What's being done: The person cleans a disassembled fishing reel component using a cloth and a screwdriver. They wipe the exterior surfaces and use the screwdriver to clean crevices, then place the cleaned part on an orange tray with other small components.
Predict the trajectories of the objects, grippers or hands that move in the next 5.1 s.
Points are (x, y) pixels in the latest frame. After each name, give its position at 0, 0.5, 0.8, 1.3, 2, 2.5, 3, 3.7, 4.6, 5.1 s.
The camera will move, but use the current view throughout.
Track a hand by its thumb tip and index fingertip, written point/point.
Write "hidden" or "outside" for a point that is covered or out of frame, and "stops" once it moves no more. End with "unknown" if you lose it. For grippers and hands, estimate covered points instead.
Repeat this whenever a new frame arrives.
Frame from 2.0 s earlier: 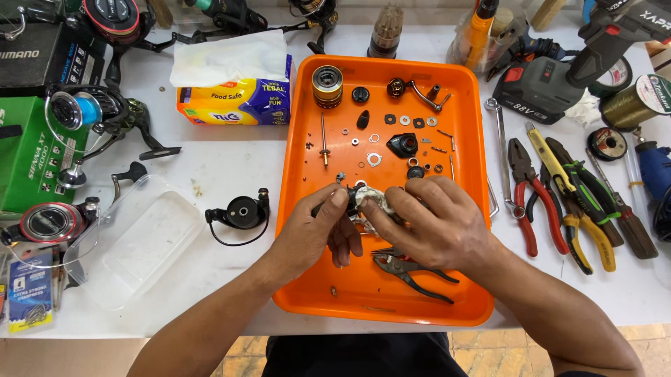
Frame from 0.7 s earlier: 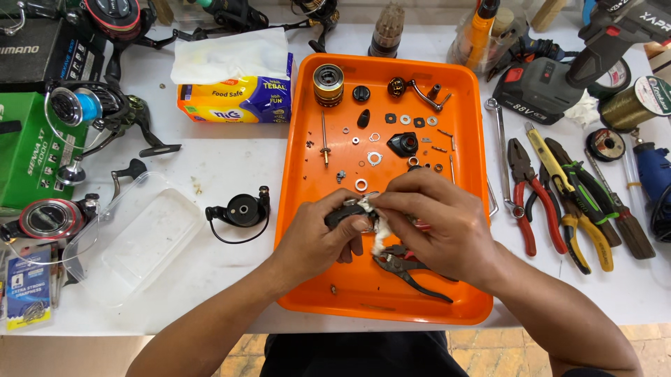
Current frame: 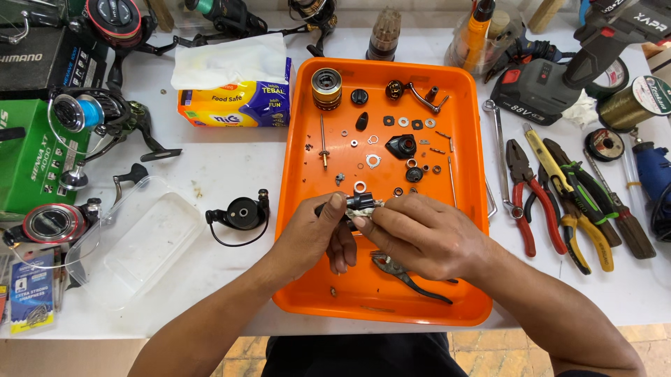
black fishing reel body: (352, 205) (351, 203) (350, 221) (345, 208) (334, 204) (341, 214) (332, 212) (334, 204) (345, 214) (350, 223)
stained white tissue with a twisted tail: (363, 215) (367, 224) (382, 225) (388, 222) (383, 220) (392, 224) (393, 226) (355, 227) (375, 235) (382, 232)
left hand: (343, 191)/(365, 220) (344, 194)/(362, 217) (373, 230)/(367, 218) (364, 222)/(366, 189) (365, 223)/(340, 176) (371, 236)/(342, 187) (366, 244)/(337, 186) (332, 235)/(340, 183) (357, 250)/(361, 185) (370, 258)/(371, 185)
right hand: (369, 219)/(367, 227) (373, 225)/(369, 226) (377, 206)/(376, 202) (382, 205)/(381, 196) (369, 221)/(362, 204) (366, 223)/(369, 214) (374, 223)/(372, 219) (366, 235)/(357, 227) (382, 216)/(371, 200) (380, 224)/(370, 211)

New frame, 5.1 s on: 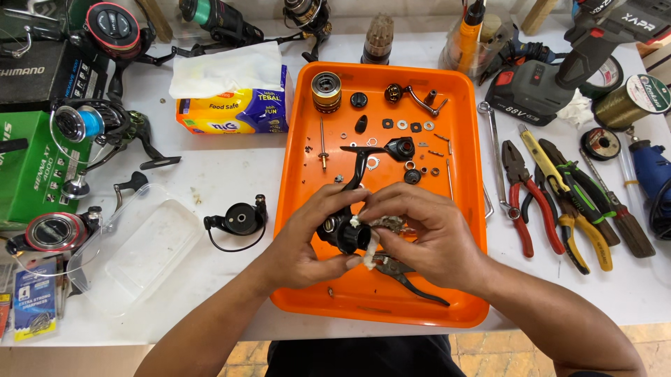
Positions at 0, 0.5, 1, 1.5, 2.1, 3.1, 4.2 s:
black fishing reel body: (343, 227) (344, 226) (348, 229) (339, 228) (332, 215) (341, 225) (334, 211)
stained white tissue with a twisted tail: (375, 236) (376, 228) (372, 239) (371, 238) (379, 210) (369, 236) (347, 241)
left hand: (363, 261)/(363, 190) (347, 238)/(367, 197) (346, 238)/(365, 212) (361, 246)/(356, 193) (354, 233)/(340, 200) (364, 250)/(357, 207) (333, 232)/(362, 190)
right hand: (373, 228)/(363, 215) (369, 227)/(352, 220) (373, 233)/(369, 233) (365, 234)/(361, 217) (381, 203)/(380, 184) (362, 216)/(359, 207) (349, 239)/(341, 218)

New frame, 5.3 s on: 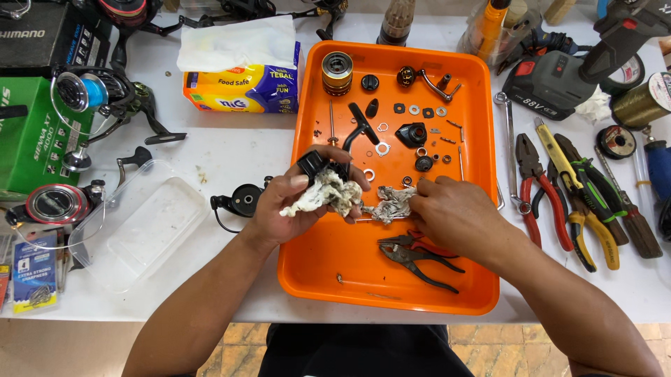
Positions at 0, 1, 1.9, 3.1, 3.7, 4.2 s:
black fishing reel body: (323, 168) (331, 186) (337, 194) (334, 185) (338, 188) (333, 181)
stained white tissue with a twisted tail: (327, 195) (325, 217) (327, 226) (326, 212) (328, 217) (325, 207)
long screwdriver with red handle: (461, 168) (403, 198) (412, 201) (405, 196) (409, 200) (408, 201)
left hand: (304, 179)/(347, 156) (313, 198)/(356, 193) (323, 201)/(359, 188) (321, 190)/(353, 185) (325, 193)/(355, 187) (320, 187)/(352, 185)
right hand: (417, 218)/(421, 212) (435, 200)/(413, 200) (422, 204)/(399, 203) (432, 201)/(405, 196) (417, 206)/(397, 198) (426, 203)/(403, 199)

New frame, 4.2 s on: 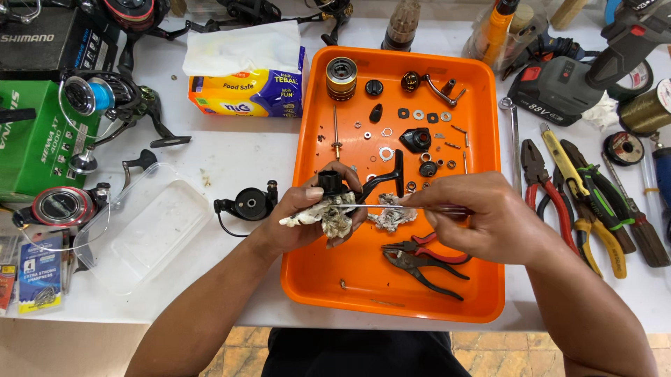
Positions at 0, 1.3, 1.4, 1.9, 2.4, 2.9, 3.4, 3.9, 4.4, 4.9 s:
stained white tissue with a twisted tail: (328, 214) (333, 211) (335, 213) (338, 218) (327, 225) (330, 223) (334, 225) (341, 205) (346, 202) (349, 202)
long screwdriver with red handle: (411, 207) (405, 198) (405, 198) (409, 198) (402, 209) (410, 199) (410, 202) (401, 225) (413, 196) (408, 189)
left hand: (322, 194)/(355, 191) (316, 187)/(358, 187) (317, 188)/(358, 188) (323, 194)/(362, 192) (321, 198)/(360, 188) (321, 197)/(362, 192) (328, 196)/(364, 188) (325, 184)/(354, 169) stops
right hand: (430, 211)/(406, 206) (413, 201)/(392, 192) (415, 201)/(395, 195) (417, 199)/(396, 196) (418, 208)/(397, 208) (424, 201)/(402, 197) (425, 204)/(401, 201) (425, 220)/(400, 221) (427, 197)/(404, 192) (420, 192)/(398, 187)

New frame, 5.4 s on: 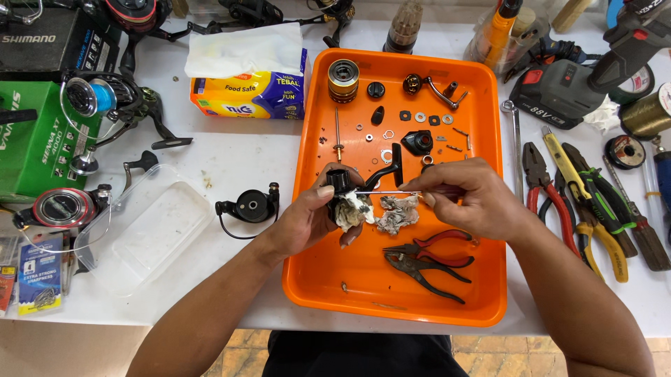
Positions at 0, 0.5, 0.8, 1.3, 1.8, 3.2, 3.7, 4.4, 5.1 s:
stained white tissue with a twisted tail: (353, 210) (352, 203) (353, 208) (351, 199) (353, 204) (342, 208) (340, 209) (340, 207) (348, 238)
long screwdriver with red handle: (416, 193) (414, 188) (415, 191) (420, 190) (413, 189) (409, 193) (409, 194) (411, 194) (424, 204)
right hand: (428, 195)/(407, 189) (430, 193)/(407, 184) (423, 194)/(400, 188) (453, 192)/(427, 184) (425, 194)/(401, 187) (430, 194)/(406, 191) (428, 196)/(404, 193) (421, 199)/(396, 193) (444, 204)/(422, 205)

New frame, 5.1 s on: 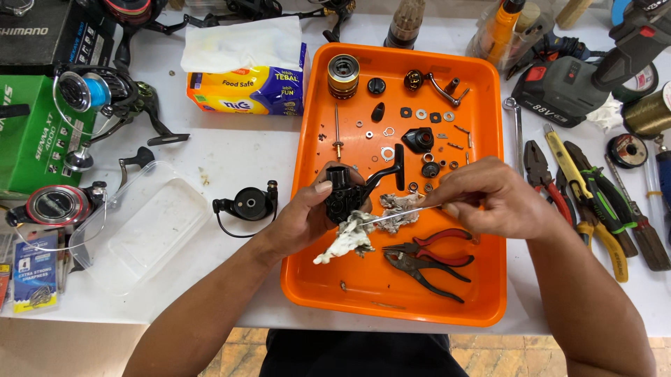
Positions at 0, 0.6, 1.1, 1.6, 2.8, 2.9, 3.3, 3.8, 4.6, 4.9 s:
black fishing reel body: (345, 196) (337, 191) (329, 188) (318, 183) (318, 187) (317, 188) (311, 190) (320, 201) (324, 196) (334, 199)
stained white tissue with a twisted tail: (348, 238) (365, 226) (363, 243) (363, 243) (363, 243) (363, 243) (312, 265) (310, 274) stops
crumpled grey-stained tissue: (398, 210) (398, 210) (398, 210) (398, 210) (398, 210) (398, 210) (398, 210) (398, 210) (412, 219) (391, 222)
long screwdriver with red handle: (428, 207) (434, 200) (425, 221) (440, 157) (468, 196) stops
left hand: (331, 184)/(363, 179) (315, 176)/(354, 182) (304, 177)/(344, 180) (290, 173)/(333, 167) (285, 179)/(336, 160) (284, 180)/(337, 159) (277, 184)/(328, 153) (286, 194)/(342, 165) (285, 193)/(344, 151) (310, 207)/(345, 157)
right hand: (447, 204)/(424, 205) (458, 196)/(429, 195) (450, 216)/(423, 216) (447, 163)/(439, 158) (421, 224)/(439, 211) (387, 248)/(380, 229) (323, 268)/(319, 243) (431, 203)/(429, 179) (416, 222)/(430, 224) (383, 220)/(386, 218)

